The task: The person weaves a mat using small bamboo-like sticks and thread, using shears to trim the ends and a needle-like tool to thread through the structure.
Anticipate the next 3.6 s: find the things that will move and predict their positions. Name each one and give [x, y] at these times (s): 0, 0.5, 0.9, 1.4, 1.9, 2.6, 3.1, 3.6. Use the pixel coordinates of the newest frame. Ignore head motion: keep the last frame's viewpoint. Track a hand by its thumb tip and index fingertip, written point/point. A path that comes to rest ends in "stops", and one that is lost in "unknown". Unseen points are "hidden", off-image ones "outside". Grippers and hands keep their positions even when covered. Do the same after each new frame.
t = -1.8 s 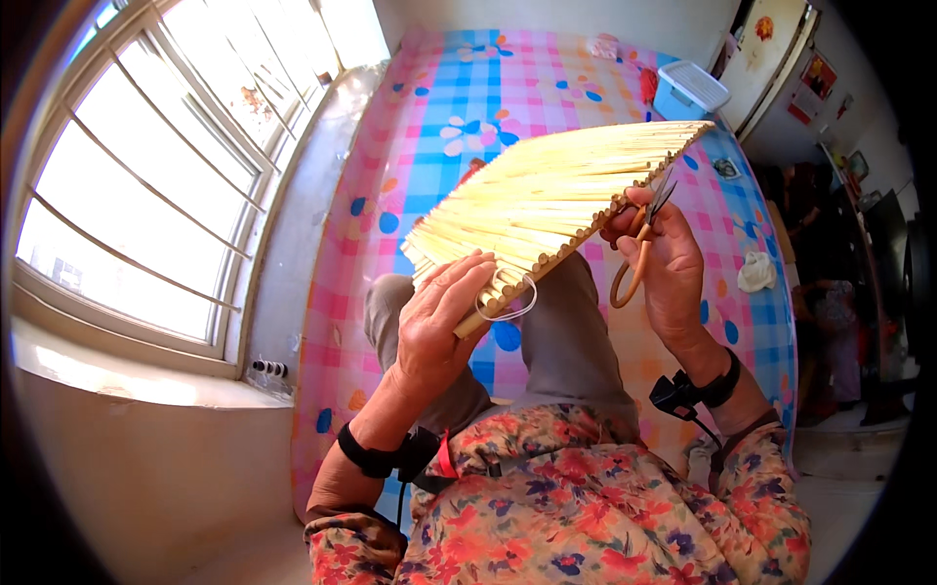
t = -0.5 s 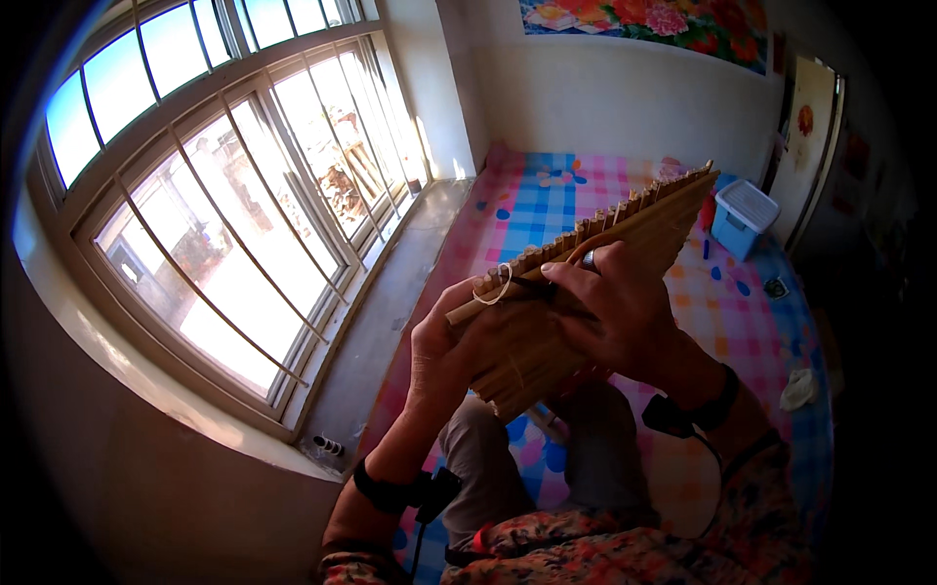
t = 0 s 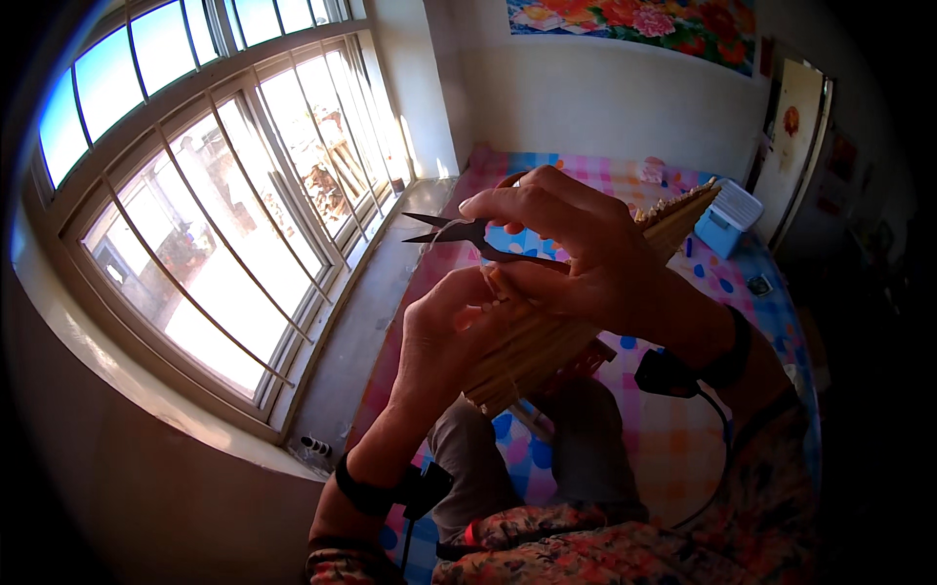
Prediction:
bamboo stick mat: [549, 336] [544, 310] [532, 307] [530, 302] [526, 300] [529, 287] [522, 293] [525, 296]
orange-handled shears: [476, 234] [539, 292] [531, 287] [538, 277] [531, 280] [528, 271] [507, 276] [512, 275]
white thread: [491, 283] [497, 293] [417, 291] [424, 289] [423, 288] [427, 315] [438, 335] [437, 340]
left hand: [506, 305]/[506, 273] [454, 261]/[476, 271] [404, 256]/[443, 262] [414, 250]/[455, 254] [417, 250]/[454, 252] [457, 280]/[460, 259] [447, 267]/[457, 260] [448, 271]/[462, 265]
right hand: [501, 271]/[480, 206] [553, 321]/[542, 278] [553, 308]/[537, 274] [566, 294]/[547, 263] [551, 300]/[532, 271] [551, 289]/[532, 256] [542, 291]/[516, 258] [548, 297]/[516, 261]

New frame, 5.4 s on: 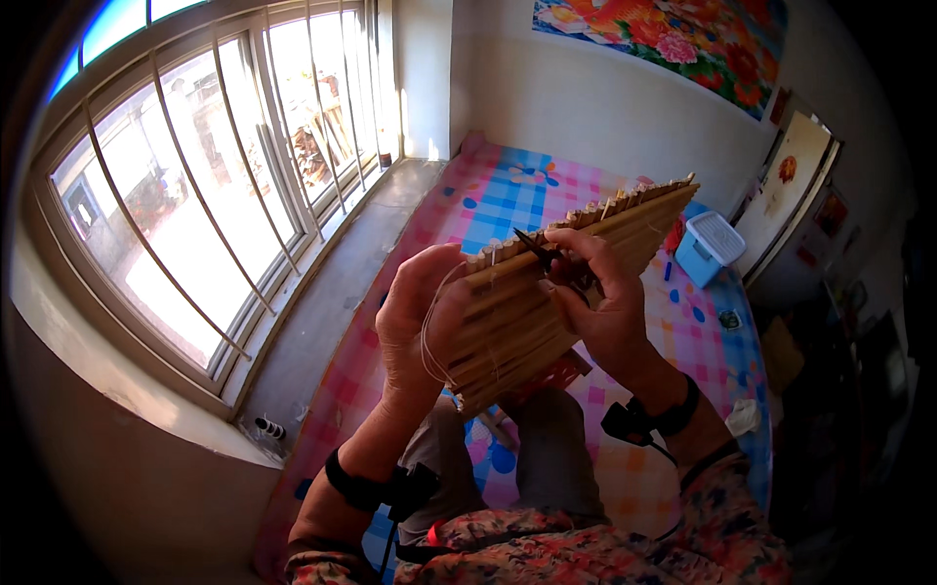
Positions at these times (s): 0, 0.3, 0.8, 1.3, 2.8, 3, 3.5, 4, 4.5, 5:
bamboo stick mat: [539, 300] [540, 298] [611, 347] [638, 374] [555, 274] [556, 267] [544, 269] [541, 265] [546, 260] [549, 254]
orange-handled shears: [556, 263] [560, 287] [657, 395] [706, 471] [539, 269] [535, 270] [532, 265] [523, 260] [514, 262] [516, 272]
white thread: [426, 333] [409, 330] [487, 360] [546, 427] [422, 341] [420, 339] [422, 336] [418, 331] [417, 329] [427, 330]
left hand: [456, 280]/[460, 252] [446, 258]/[473, 254] [533, 284]/[559, 326] [610, 369]/[631, 410] [440, 278]/[446, 249] [435, 274]/[447, 251] [438, 273]/[450, 248] [438, 269]/[447, 246] [433, 269]/[444, 239] [445, 270]/[455, 243]
right hand: [546, 290]/[548, 235] [552, 311]/[549, 262] [631, 396]/[651, 362] [660, 471]/[695, 437] [548, 301]/[549, 261] [547, 303]/[539, 263] [550, 296]/[543, 254] [539, 285]/[531, 251] [516, 287]/[517, 250] [517, 299]/[525, 255]

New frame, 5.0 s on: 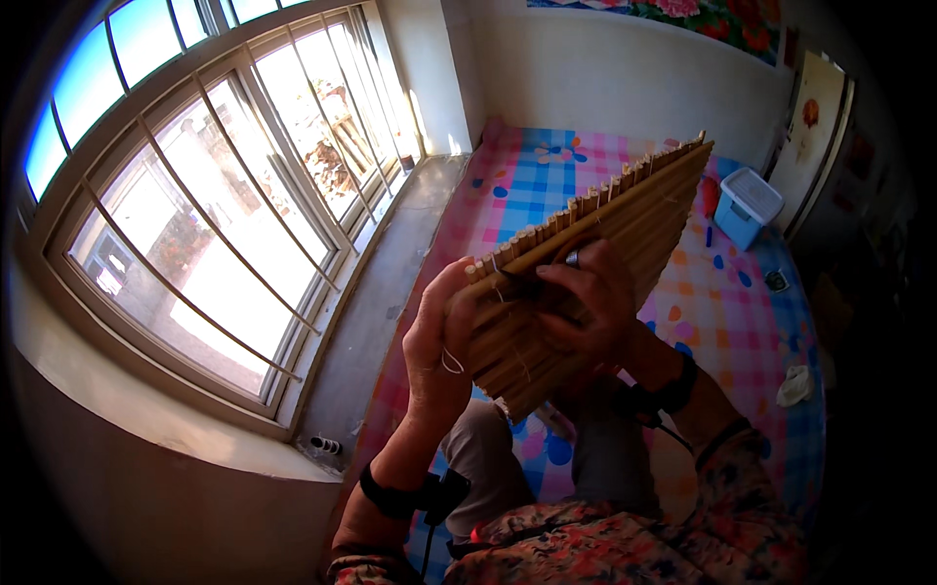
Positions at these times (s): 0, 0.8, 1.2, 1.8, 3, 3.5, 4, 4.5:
bamboo stick mat: [571, 263] [575, 268] [581, 265] [589, 290] [571, 305] [639, 321] [613, 375] [555, 389]
orange-handled shears: [539, 285] [531, 290] [542, 298] [558, 322] [594, 209] [699, 267] [654, 400] [592, 448]
white thread: [451, 361] [452, 369] [463, 364] [531, 316] [505, 294] [505, 294] hidden hidden
left hand: [461, 299]/[470, 265] [471, 303]/[470, 260] [478, 304]/[476, 259] [491, 304]/[491, 279] [484, 300]/[488, 280] [562, 287]/[574, 265] [563, 366]/[556, 345] [522, 419]/[518, 417]
right hand: [544, 311]/[545, 269] [535, 312]/[538, 272] [543, 322]/[548, 279] [555, 353]/[557, 311] [603, 241]/[588, 180] [706, 299]/[677, 245] [654, 414]/[642, 374] [601, 465]/[582, 428]

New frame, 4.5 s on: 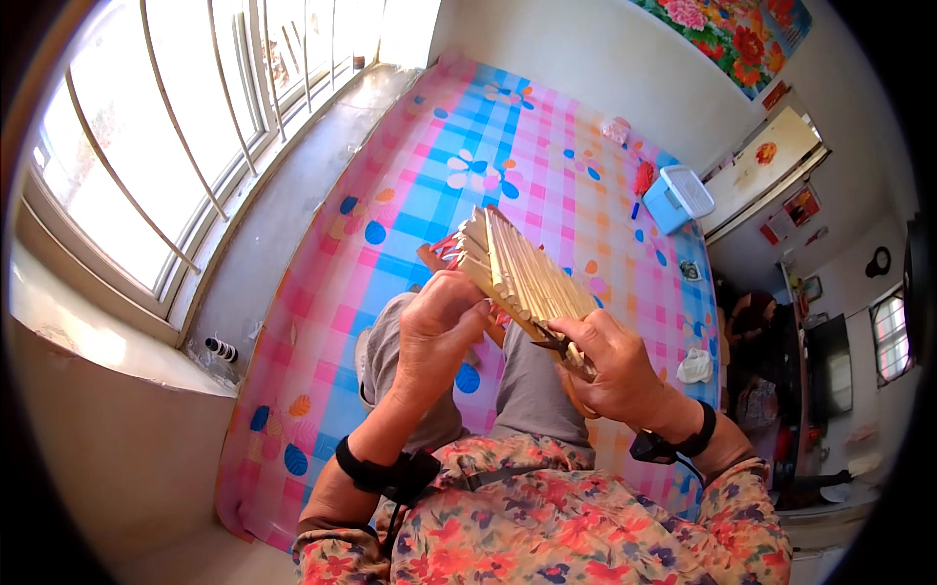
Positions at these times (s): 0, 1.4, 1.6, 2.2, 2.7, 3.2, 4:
bamboo stick mat: [527, 278] [501, 312] [512, 308] [521, 303] [486, 287] [494, 295] [501, 296]
orange-handled shears: [562, 348] [549, 368] [563, 360] [572, 358] [516, 372] [495, 380] [487, 383]
white thread: hidden [451, 336] [469, 316] [471, 311] [432, 316] [402, 320] [401, 335]
left hand: [486, 307]/[483, 304] [464, 339]/[454, 321] [468, 335]/[461, 323] [471, 323]/[467, 310] [435, 332]/[437, 321] [414, 360]/[418, 352] [423, 373]/[424, 370]
right hand: [566, 371]/[557, 321] [534, 382]/[521, 339] [542, 374]/[534, 326] [547, 372]/[541, 321] [516, 380]/[496, 341] [502, 400]/[484, 354] [493, 404]/[479, 362]

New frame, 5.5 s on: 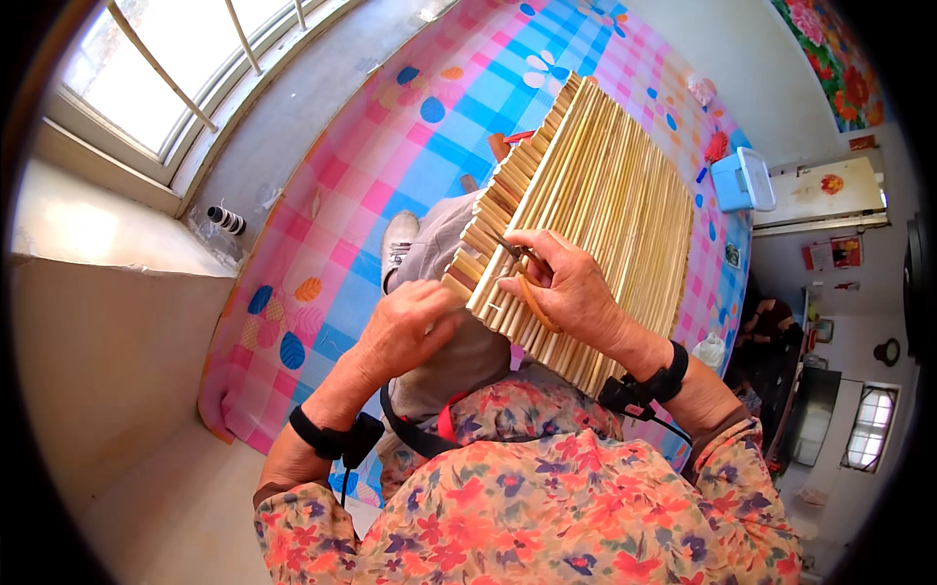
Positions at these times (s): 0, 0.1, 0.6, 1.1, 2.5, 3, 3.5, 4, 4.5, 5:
bamboo stick mat: [593, 227] [591, 225] [592, 224] [604, 222] [615, 231] [613, 231] [608, 238] [609, 230] [665, 246] [682, 247]
orange-handled shears: [523, 266] [518, 265] [513, 269] [528, 266] [540, 259] [527, 264] [547, 285] [605, 304] [715, 308] [728, 330]
white thread: hidden hidden [425, 268] hidden hidden hidden hidden hidden [572, 233] [605, 259]
left hand: [447, 322]/[451, 315] [455, 329]/[457, 322] [415, 271]/[427, 274] [423, 325]/[438, 319] [476, 292]/[473, 264] [475, 291]/[466, 259] [487, 295]/[481, 261] [517, 261]/[544, 248] [648, 240]/[661, 233] [686, 281]/[696, 240]
right hand: [504, 287]/[510, 241] [503, 287]/[508, 242] [501, 290]/[505, 245] [517, 284]/[521, 238] [517, 274]/[530, 235] [510, 286]/[523, 234] [543, 316]/[548, 263] [568, 349]/[599, 265] [670, 312]/[710, 262] [689, 322]/[726, 282]

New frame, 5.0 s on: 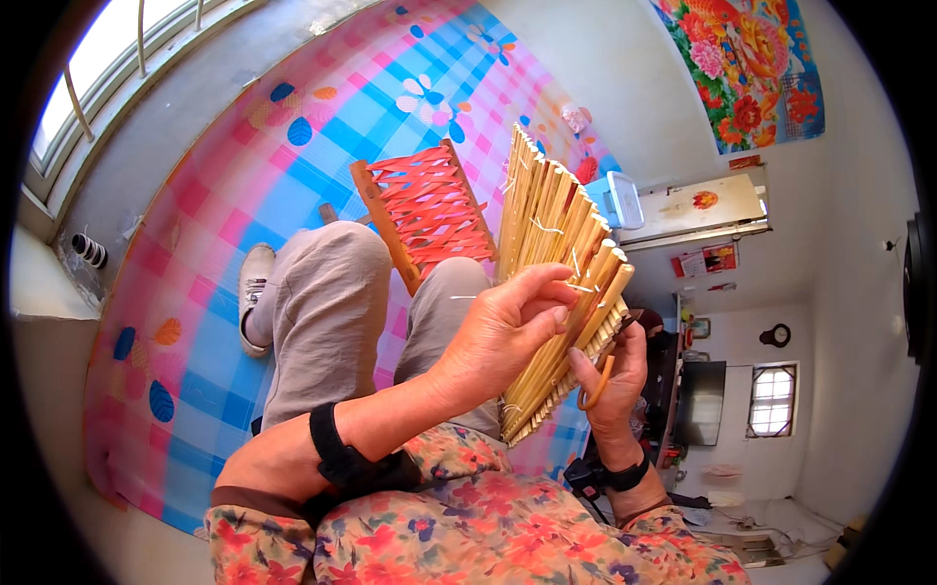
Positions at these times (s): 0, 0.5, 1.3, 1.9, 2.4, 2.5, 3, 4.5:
bamboo stick mat: [553, 278] [494, 263] [495, 273] [491, 271] [490, 268] [492, 268] [492, 271] [440, 262]
orange-handled shears: [609, 355] [456, 337] [420, 342] [426, 342] [424, 337] [422, 336] [411, 331] [428, 316]
left hand: [562, 315]/[571, 272] [436, 333]/[421, 282] [363, 346]/[363, 308] [364, 354]/[362, 311] [366, 349]/[365, 307] [367, 348]/[366, 307] [363, 343]/[361, 299] [279, 383]/[274, 337]
right hand: [566, 352]/[602, 309] [441, 374]/[453, 318] [425, 369]/[433, 327] [431, 369]/[441, 330] [426, 366]/[439, 322] [423, 364]/[434, 322] [415, 359]/[423, 322] [435, 337]/[439, 299]

